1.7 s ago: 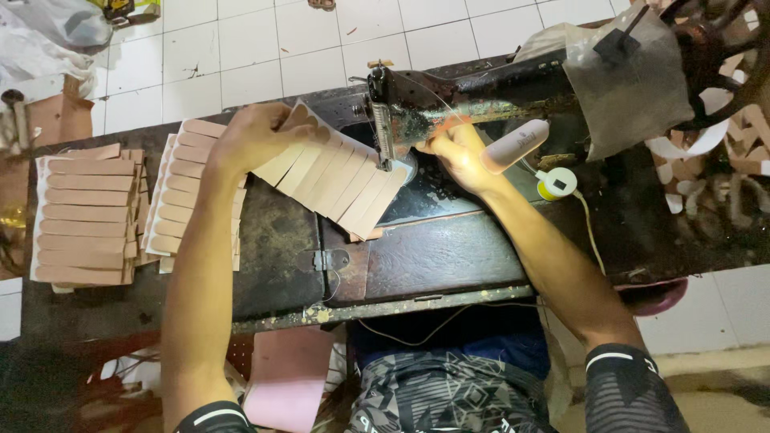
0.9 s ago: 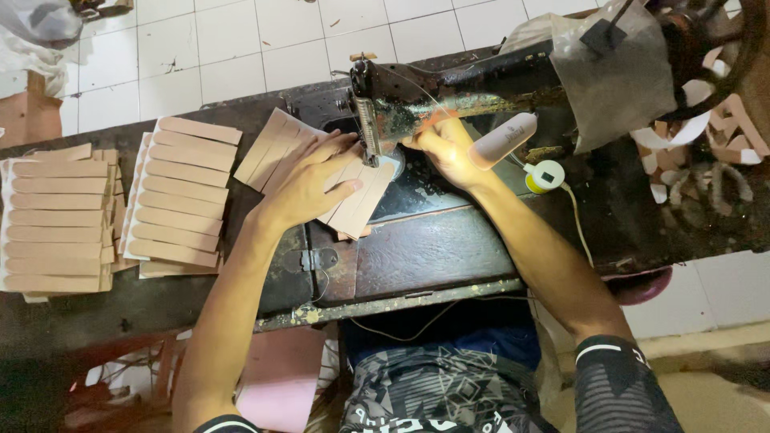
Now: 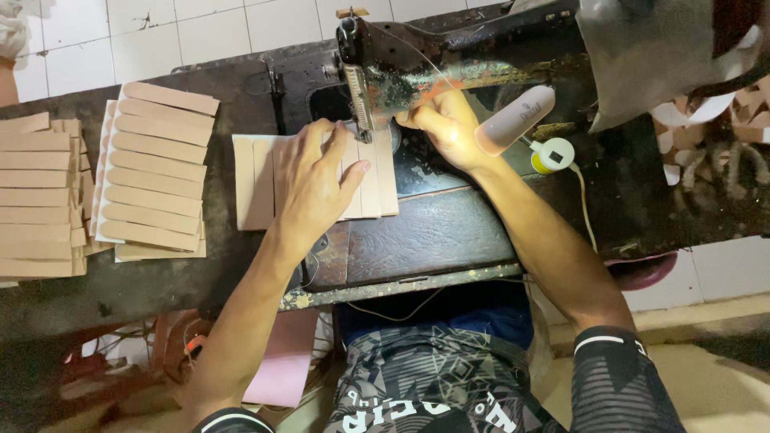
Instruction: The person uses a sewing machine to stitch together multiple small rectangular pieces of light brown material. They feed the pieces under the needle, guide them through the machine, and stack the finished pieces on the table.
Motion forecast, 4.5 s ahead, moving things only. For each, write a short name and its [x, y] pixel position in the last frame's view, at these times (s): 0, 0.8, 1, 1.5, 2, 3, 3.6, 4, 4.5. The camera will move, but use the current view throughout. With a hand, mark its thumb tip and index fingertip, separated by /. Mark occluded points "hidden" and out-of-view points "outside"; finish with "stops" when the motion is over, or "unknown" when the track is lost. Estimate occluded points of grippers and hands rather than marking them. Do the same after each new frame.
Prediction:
sheet of light brown strips on white backing: [318, 176] [326, 174] [341, 192] [407, 194] [406, 194] [406, 185] [403, 182] [404, 181] [400, 174]
left hand: [365, 168]/[344, 128] [345, 157]/[317, 113] [307, 177]/[306, 148] [354, 193]/[349, 182] [365, 170]/[353, 125] [367, 166]/[357, 123] [368, 163]/[356, 122] [366, 162]/[356, 122] [363, 157]/[357, 118]
right hand: [413, 119]/[408, 119] [402, 116]/[415, 123] [403, 115]/[398, 117] [414, 108]/[435, 122] [407, 110]/[420, 123] [413, 110]/[414, 123] [410, 109]/[427, 122] stops

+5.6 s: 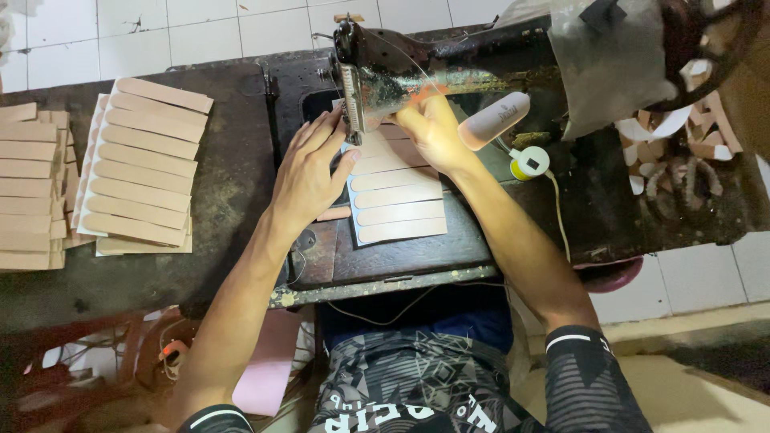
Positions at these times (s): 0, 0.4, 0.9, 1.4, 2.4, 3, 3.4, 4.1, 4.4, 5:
sheet of light brown strips on white backing: [391, 171] [387, 140] [396, 127] [403, 124] [361, 121] [320, 117] [320, 123] [319, 136] stops
small white LED lamp: [494, 120] [494, 120] [494, 120] [494, 120] [494, 120] [494, 120] [494, 120] [481, 117] [485, 119] [512, 115]
left hand: [355, 155]/[346, 116] [361, 167]/[336, 145] [340, 150]/[346, 123] [344, 147]/[350, 122] [337, 146]/[344, 127] [357, 177]/[333, 146] [354, 170]/[335, 153] [328, 57]/[312, 45] [321, 89]/[307, 78] [318, 124]/[306, 101]
right hand: [399, 113]/[405, 126] [398, 113]/[407, 122] [414, 184]/[413, 141] [436, 159]/[454, 130] [400, 122]/[407, 129] [397, 121]/[390, 117] [397, 121]/[388, 118] [526, 116]/[480, 93] [527, 115]/[501, 93] [550, 114]/[518, 87]

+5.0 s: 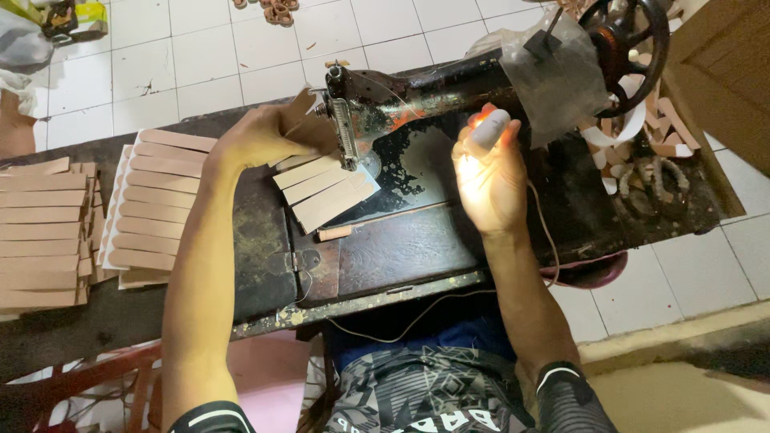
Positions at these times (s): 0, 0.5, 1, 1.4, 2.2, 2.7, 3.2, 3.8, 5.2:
sheet of light brown strips on white backing: [318, 168] [320, 170] [321, 173] [323, 174] [325, 175] [326, 175] [315, 175] [323, 198] [380, 200]
small white LED lamp: [487, 131] [473, 131] [484, 131] [483, 132] [480, 137] [472, 141] stops
left hand: [316, 156]/[304, 137] [320, 164]/[308, 132] [318, 171]/[306, 139] [316, 168]/[303, 136] [317, 171]/[305, 143] [317, 170]/[306, 144] [325, 171]/[314, 135] [355, 195]/[334, 162] [336, 190]/[324, 180]
right hand: [521, 127]/[491, 107] [500, 135]/[486, 105] [517, 133]/[488, 101] [403, 178]/[394, 149] [505, 143]/[486, 114] [427, 165]/[420, 126] [384, 139]/[383, 135] [389, 143]/[385, 142] [383, 136]/[378, 137]

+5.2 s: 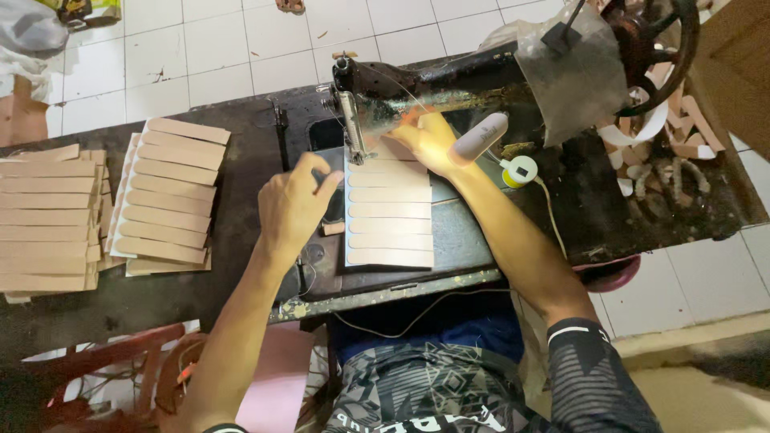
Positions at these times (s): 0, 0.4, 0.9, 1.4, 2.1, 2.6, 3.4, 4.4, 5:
sheet of light brown strips on white backing: [387, 195] [383, 202] [391, 191] [393, 186] [391, 185] [392, 184] [388, 182] [391, 175] [373, 146]
left hand: [343, 184]/[331, 173] [351, 184]/[349, 146] [356, 183]/[345, 145] [357, 184]/[348, 147] [356, 182]/[351, 147] [356, 179]/[350, 147] [351, 177]/[351, 146] [354, 172]/[353, 141] [348, 170]/[354, 147]
right hand: [392, 130]/[387, 131] [395, 133]/[405, 143] [395, 132]/[391, 136] [396, 132]/[401, 142] [393, 131]/[392, 136] [394, 133]/[390, 135] [391, 133]/[384, 133] [395, 134]/[401, 146] [399, 147]/[402, 127]

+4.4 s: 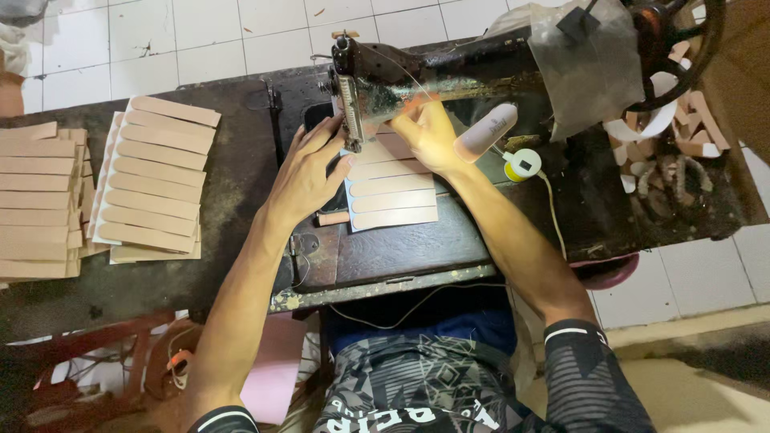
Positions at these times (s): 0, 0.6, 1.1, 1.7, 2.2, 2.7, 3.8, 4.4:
sheet of light brown strips on white backing: [389, 164] [371, 133] [373, 134] [370, 129] [326, 130] [330, 149] [333, 178] [343, 182]
left hand: [351, 160]/[350, 127] [344, 157]/[351, 134] [344, 157]/[354, 132] [338, 152]/[350, 137] [347, 169]/[339, 145] [367, 188]/[339, 162] [285, 156]/[269, 100] [350, 178]/[338, 140]
right hand: [394, 121]/[400, 134] [398, 135]/[402, 114] [411, 138]/[408, 119] [398, 126]/[408, 136] [395, 129]/[392, 131] [391, 129]/[390, 134] [386, 131]/[400, 144] [391, 130]/[382, 130]

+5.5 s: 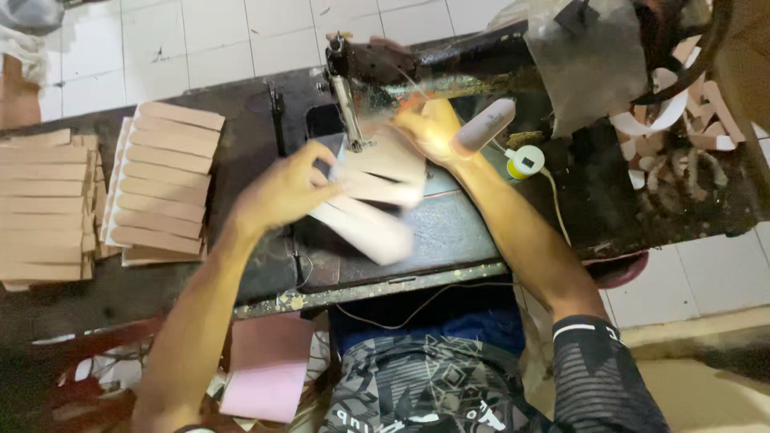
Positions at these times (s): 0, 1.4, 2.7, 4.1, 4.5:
sheet of light brown strips on white backing: [373, 192] [390, 169] [392, 162] [383, 150] [370, 134]
left hand: [348, 183]/[338, 167] [358, 172]/[349, 131] [360, 171]/[350, 132] [362, 165]/[342, 136] [342, 155]/[350, 137]
right hand: [399, 118]/[406, 127] [399, 129]/[412, 143] [398, 120]/[398, 129] [399, 122]/[416, 139] [396, 122]/[392, 125]

